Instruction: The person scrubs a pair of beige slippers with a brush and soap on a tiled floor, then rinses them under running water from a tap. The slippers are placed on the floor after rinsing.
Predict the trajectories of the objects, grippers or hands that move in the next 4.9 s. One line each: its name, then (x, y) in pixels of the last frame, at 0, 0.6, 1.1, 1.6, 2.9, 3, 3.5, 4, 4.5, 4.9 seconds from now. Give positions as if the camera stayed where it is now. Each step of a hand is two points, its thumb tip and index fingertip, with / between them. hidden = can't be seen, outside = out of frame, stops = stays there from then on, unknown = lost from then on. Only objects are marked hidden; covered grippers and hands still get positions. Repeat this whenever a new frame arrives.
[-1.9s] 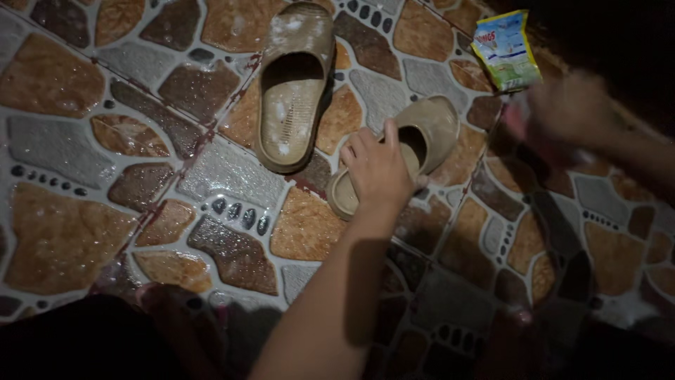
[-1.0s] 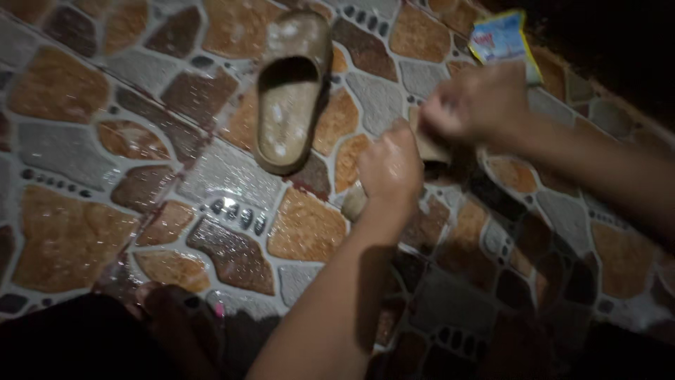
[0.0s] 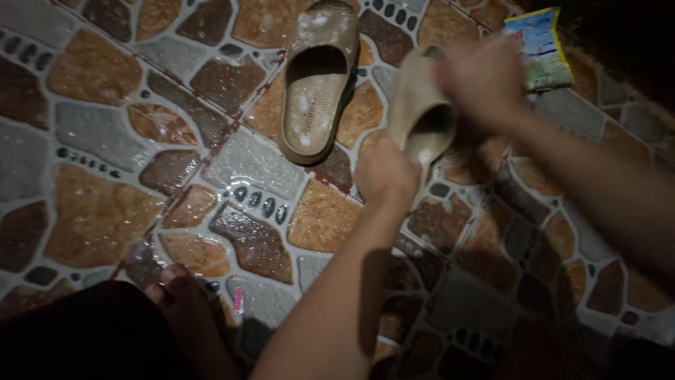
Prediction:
beige slipper: (420, 121) (428, 136) (434, 139) (464, 110) (417, 125) (419, 121) (418, 119) (419, 124) (414, 121) (426, 115)
white scrub brush with pink bristles: (454, 79) (440, 92) (514, 84) (452, 131) (437, 110) (459, 90) (477, 121) (479, 107) (469, 132) (417, 153)
left hand: (413, 161)/(390, 144) (398, 148)/(393, 133) (394, 157)/(395, 142) (394, 161)/(395, 136) (410, 161)/(385, 159) (408, 163)/(385, 163) (411, 157)/(389, 168) (412, 162)/(388, 164) (402, 153)/(389, 164) (389, 144)/(394, 162)
right hand: (441, 66)/(454, 75) (419, 73)/(442, 75) (439, 66)/(460, 69) (432, 77)/(449, 84) (460, 62)/(470, 85) (468, 49)/(477, 74) (499, 64)/(501, 80) (495, 65)/(488, 80) (454, 105)/(461, 97) (418, 152)/(424, 153)

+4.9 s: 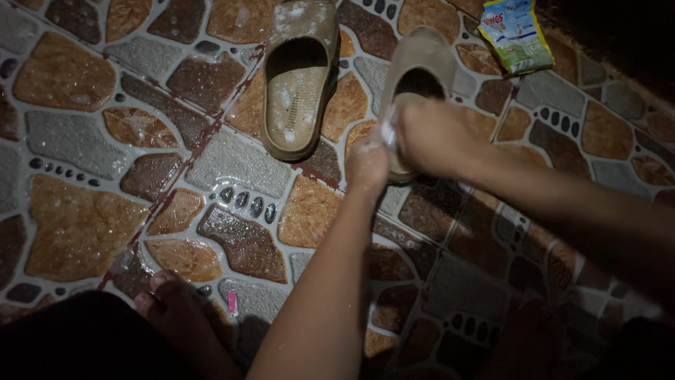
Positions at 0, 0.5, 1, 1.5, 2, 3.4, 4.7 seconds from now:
beige slipper: (416, 95) (414, 94) (419, 90) (410, 87) (428, 108) (446, 92) (388, 117)
white scrub brush with pink bristles: (406, 135) (417, 113) (415, 127) (404, 138) (532, 45) (514, 47) (404, 41)
left hand: (377, 126)/(383, 144) (395, 157)/(388, 145) (399, 151)/(394, 138) (391, 142)/(382, 131) (379, 149)/(377, 110) (430, 117)/(405, 111) (366, 124)/(353, 108)
right hand: (407, 134)/(414, 134) (411, 125)/(426, 124) (409, 114)/(421, 119) (409, 123)/(418, 128) (510, 28)/(508, 35) (469, 20)/(483, 29) outside/(403, 1)

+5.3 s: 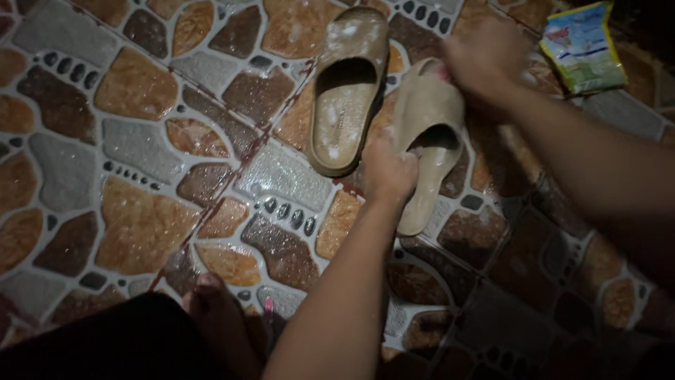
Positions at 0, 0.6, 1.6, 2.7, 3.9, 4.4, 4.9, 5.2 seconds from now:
beige slipper: (428, 142) (447, 149) (494, 61) (490, 53) (481, 67) (469, 81) (482, 82) (504, 80)
white scrub brush with pink bristles: (464, 84) (493, 88) (657, 53) (644, 56) (604, 79) (596, 86) (667, 84) outside
left hand: (412, 153)/(400, 136) (422, 162)/(414, 141) (498, 62)/(491, 69) (502, 73)/(479, 94) (500, 83)/(473, 111) (496, 95)/(487, 116) (513, 82)/(495, 101) (507, 87)/(474, 85)
right hand: (448, 36)/(466, 56) (475, 46)/(488, 48) outside outside/(656, 30) (634, 47)/(633, 72) (625, 34)/(602, 66) outside outside

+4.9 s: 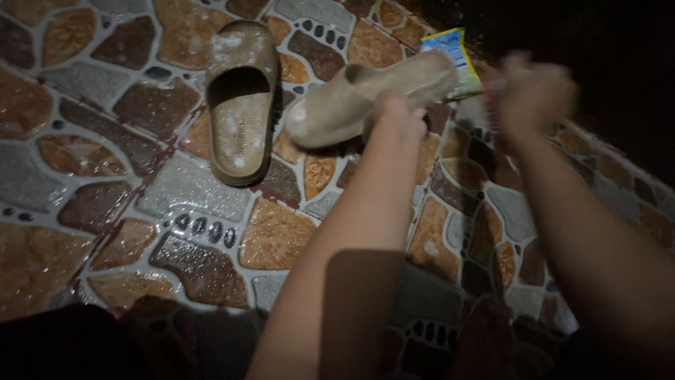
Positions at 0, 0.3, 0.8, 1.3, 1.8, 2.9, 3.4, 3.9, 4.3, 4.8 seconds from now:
beige slipper: (367, 97) (383, 96) (382, 84) stops
beige slipper: (242, 102) (242, 102) (263, 85) (270, 170) (262, 181) (265, 184) (264, 191) (278, 185) (275, 178) (269, 183)
white scrub brush with pink bristles: (498, 100) (508, 116) (399, 123) (314, 130) (304, 148) (303, 151) (334, 115) (323, 98) (328, 117) (330, 118)
left hand: (392, 97)/(382, 114) (386, 102)/(361, 100) (240, 52)/(252, 59) (271, 123)/(303, 117) (259, 131)/(306, 118) (257, 133)/(293, 117) (231, 150)/(285, 112) (246, 152)/(293, 114) (247, 144)/(294, 108) (246, 139)/(296, 107)
right hand: (513, 55)/(508, 83) (547, 53)/(534, 85) (409, 79)/(401, 100) (298, 120)/(309, 121) (298, 131)/(304, 132) (297, 115)/(306, 122) (269, 127)/(296, 118) (271, 109)/(297, 109) (281, 107)/(305, 112) (272, 105)/(289, 112)

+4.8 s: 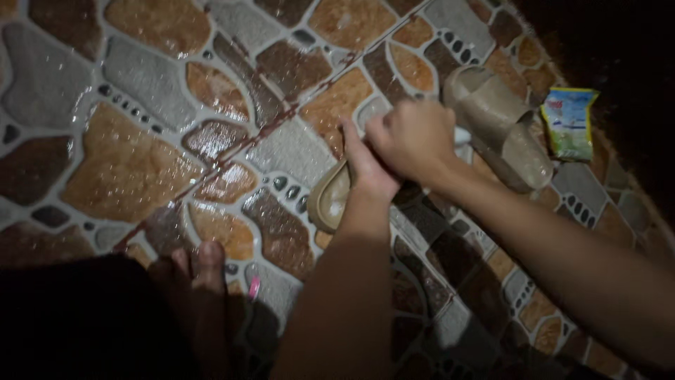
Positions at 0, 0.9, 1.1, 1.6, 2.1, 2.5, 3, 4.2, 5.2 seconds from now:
beige slipper: (353, 179) (367, 165) (369, 158) (387, 170) hidden hidden hidden (336, 110) (331, 171)
white scrub brush with pink bristles: (438, 142) (426, 159) (427, 152) (608, 115) outside outside outside (419, 145) (395, 148)
left hand: (339, 123)/(398, 113) (352, 102)/(409, 102) (389, 100)/(410, 103) (530, 89)/(501, 82) unknown
right hand: (389, 105)/(396, 117) (439, 123)/(439, 143) (452, 121)/(451, 144) outside/(662, 109) outside outside outside (441, 100)/(437, 117) (368, 114)/(374, 113)

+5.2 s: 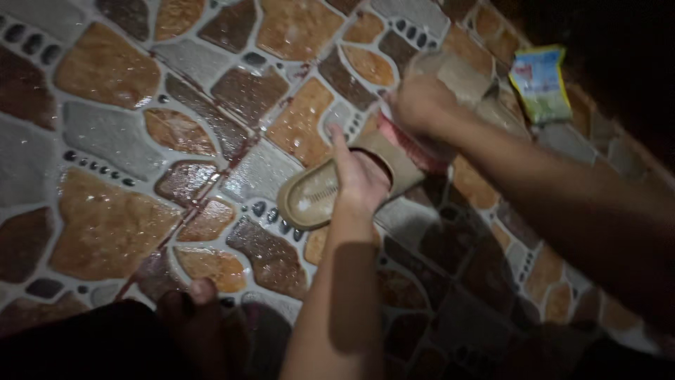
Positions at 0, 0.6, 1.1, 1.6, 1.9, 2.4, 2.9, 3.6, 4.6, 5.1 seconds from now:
beige slipper: (353, 177) (358, 174) (364, 160) (362, 151) (366, 112) (373, 133) (369, 103) (372, 110) (356, 114) (346, 128)
white scrub brush with pink bristles: (411, 139) (430, 148) (425, 172) (423, 143) (414, 85) (372, 69) (390, 194) (389, 64) (370, 183) (480, 52)
left hand: (334, 120)/(384, 109) (355, 114)/(389, 108) (351, 106)/(387, 97) (408, 124)/(395, 120) (342, 62)/(357, 53) (338, 77)/(351, 70) (339, 73)/(348, 64) (345, 66)/(356, 59) (331, 80)/(343, 69) (391, 123)/(378, 127)
right hand: (378, 112)/(384, 109) (421, 98)/(424, 106) (442, 131)/(436, 145) (444, 106)/(428, 121) (428, 48)/(425, 70) (363, 92)/(387, 105) (382, 173)/(388, 171) (389, 63)/(401, 67) (368, 165)/(384, 165) outside/(479, 19)

